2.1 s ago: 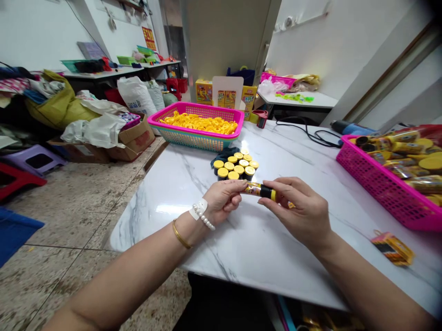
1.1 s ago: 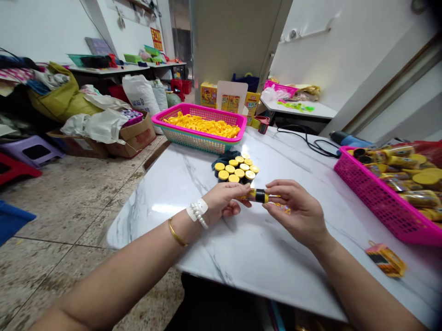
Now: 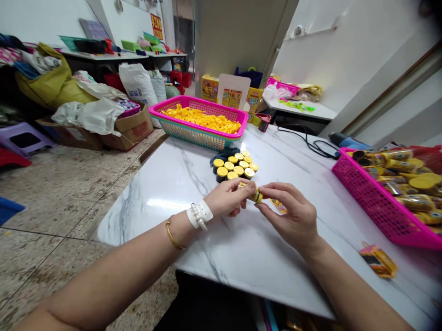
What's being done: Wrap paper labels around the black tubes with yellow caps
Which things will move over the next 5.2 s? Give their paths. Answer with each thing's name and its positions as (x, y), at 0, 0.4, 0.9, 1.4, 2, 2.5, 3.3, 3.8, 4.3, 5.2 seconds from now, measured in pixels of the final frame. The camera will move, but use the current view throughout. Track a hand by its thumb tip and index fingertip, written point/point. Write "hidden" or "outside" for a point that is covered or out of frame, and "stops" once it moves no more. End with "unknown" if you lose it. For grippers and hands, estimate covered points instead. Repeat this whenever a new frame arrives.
black tube with yellow cap: (254, 195) (254, 194) (254, 194) (255, 195) (251, 196) (256, 203) (257, 222) hidden hidden hidden
yellow printed label sleeve: (249, 191) (251, 192) (252, 192) (252, 193) (249, 195) (253, 202) (255, 221) hidden hidden hidden
yellow printed label sleeve: hidden hidden hidden hidden hidden hidden hidden hidden (278, 198) (260, 197)
left hand: (260, 181)/(256, 192) (266, 197)/(263, 194) (265, 196)/(261, 193) (265, 196)/(261, 192) (258, 187)/(250, 194) (257, 185)/(254, 205) (271, 206)/(261, 231) (267, 220)/(257, 221) (263, 208)/(251, 217) (255, 186)/(254, 202)
right hand: (260, 202)/(258, 192) (258, 205)/(263, 196) (253, 204)/(255, 197) (259, 199)/(257, 198) (258, 196)/(252, 191) (263, 202)/(256, 195) (267, 223)/(266, 217) outside (275, 204)/(272, 206) (269, 192)/(269, 211)

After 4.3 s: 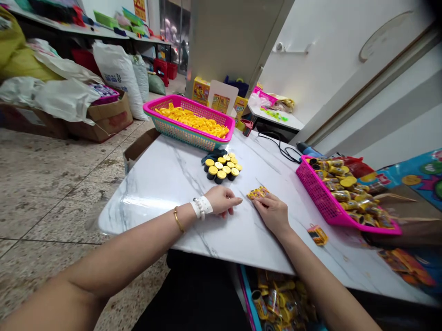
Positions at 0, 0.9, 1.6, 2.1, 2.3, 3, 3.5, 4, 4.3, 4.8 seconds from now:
black tube with yellow cap: hidden hidden hidden (218, 179) (219, 180) (230, 195) (245, 183) (248, 186) (250, 188) (246, 188)
yellow printed label sleeve: (256, 193) (244, 192) (241, 192) (219, 168) (220, 169) (227, 174) (231, 180) (238, 184) stops
left hand: (246, 200)/(236, 208) (241, 184)/(239, 196) (247, 192)/(242, 195) (221, 160)/(217, 164) (222, 162)/(215, 169) (227, 168)/(224, 173) (231, 177)/(230, 179) (238, 174)/(232, 185) (237, 174)/(231, 183) (245, 187)/(237, 188)
right hand: (254, 198)/(252, 199) (251, 188)/(250, 203) (244, 194)/(242, 203) (219, 184)/(221, 176) (219, 185)/(220, 181) (231, 198)/(230, 197) (248, 184)/(246, 181) (248, 188)/(252, 184) (250, 189)/(253, 185) (247, 197)/(252, 184)

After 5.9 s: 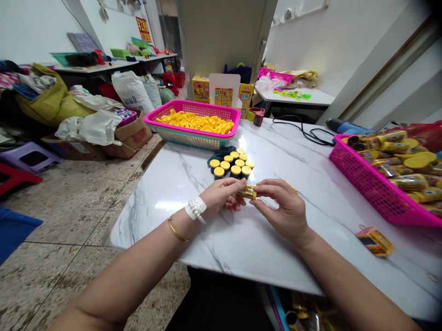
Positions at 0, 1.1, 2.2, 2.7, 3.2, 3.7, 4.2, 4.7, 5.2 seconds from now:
black tube with yellow cap: (249, 193) (253, 201) (249, 194) (250, 201) (295, 306) hidden hidden hidden hidden
yellow printed label sleeve: (247, 192) (250, 198) (248, 193) (248, 198) (294, 304) hidden hidden hidden hidden
yellow printed label sleeve: hidden hidden hidden hidden hidden hidden hidden (275, 193) (266, 299)
left hand: (252, 184)/(249, 192) (255, 188)/(253, 202) (254, 184)/(250, 195) (259, 192)/(253, 210) (266, 205)/(253, 199) (264, 210)/(255, 199) (260, 210)/(253, 203) (270, 213)/(259, 214) (289, 315)/(279, 294)
right hand: (255, 199)/(253, 190) (258, 203)/(258, 195) (251, 203)/(256, 190) (254, 205)/(255, 198) (313, 330)/(291, 316) (301, 304)/(305, 286) (286, 237)/(284, 236) (274, 198)/(271, 198) (281, 314)/(272, 314)

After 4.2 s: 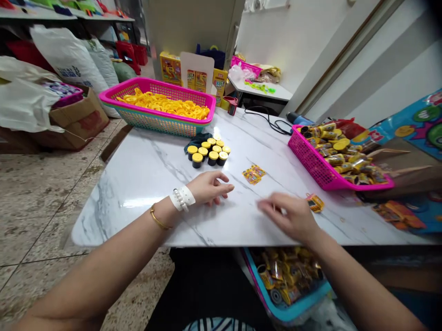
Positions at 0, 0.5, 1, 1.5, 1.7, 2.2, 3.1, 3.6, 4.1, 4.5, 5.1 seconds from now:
black tube with yellow cap: hidden hidden hidden hidden hidden hidden hidden (210, 158) (214, 158) (218, 157) (224, 157)
yellow printed label sleeve: hidden (249, 173) (244, 257) (265, 258) (271, 259) (283, 236) (195, 176) (199, 174) (199, 169) (213, 171) (210, 160)
left hand: (237, 188)/(231, 183) (245, 188)/(236, 191) (262, 263)/(253, 252) unknown
right hand: (258, 207)/(257, 207) (248, 178)/(246, 178) (256, 265)/(249, 268) (268, 255)/(264, 240) (277, 249)/(272, 239) (298, 244)/(282, 228) (198, 171)/(199, 175) (203, 173)/(204, 176) (213, 160)/(213, 164) (219, 165)/(218, 162) (231, 155)/(228, 154)

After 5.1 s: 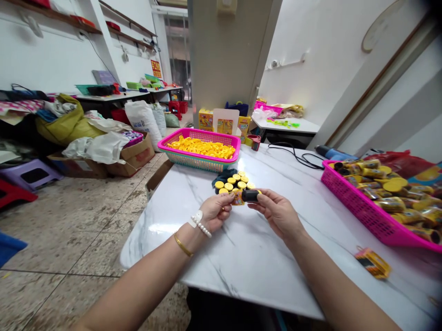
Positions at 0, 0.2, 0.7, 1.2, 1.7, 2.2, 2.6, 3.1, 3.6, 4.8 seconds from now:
black tube with yellow cap: (251, 196) (252, 197) (250, 200) (256, 193) (244, 205) (241, 202) (244, 202) (242, 204) (249, 207) (246, 211)
yellow printed label sleeve: (238, 197) (238, 197) (238, 199) (249, 194) (239, 204) (237, 201) (241, 202) (239, 202) (247, 206) (244, 209)
left hand: (236, 196)/(233, 196) (235, 195)/(233, 196) (234, 195)/(234, 196) (237, 191)/(236, 195) (246, 199)/(244, 205) (247, 203)/(247, 199) (250, 207)/(250, 197) (249, 204)/(247, 202) (245, 199)/(244, 211) (244, 196)/(245, 211)
right hand: (258, 194)/(255, 192) (255, 195)/(255, 196) (249, 203)/(255, 198) (256, 199)/(262, 192) (246, 211)/(245, 198) (249, 209)/(247, 198) (248, 206)/(250, 202) (248, 205)/(249, 206) (254, 206)/(253, 202) (250, 212)/(253, 211)

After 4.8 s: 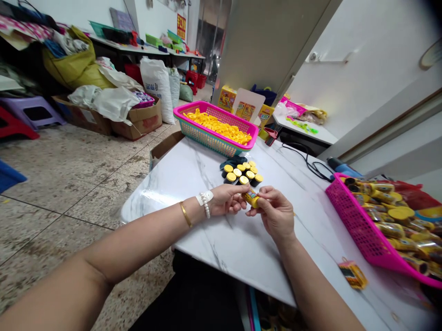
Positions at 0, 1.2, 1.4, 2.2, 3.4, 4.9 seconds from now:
black tube with yellow cap: (253, 199) (289, 326) hidden hidden hidden hidden
yellow printed label sleeve: (251, 197) (288, 322) hidden hidden hidden hidden
yellow printed label sleeve: hidden hidden hidden (252, 201) (264, 201) (245, 193)
yellow printed label sleeve: hidden hidden hidden (250, 206) (248, 219) (248, 219)
left hand: (253, 184)/(250, 199) (272, 220)/(257, 220) (270, 215)/(254, 215) (259, 200)/(249, 207) (260, 196)/(255, 204) (246, 189)/(246, 190)
right hand: (257, 200)/(260, 200) outside (307, 308)/(297, 300) (255, 209)/(255, 199) (272, 195)/(264, 207) (269, 186)/(268, 179)

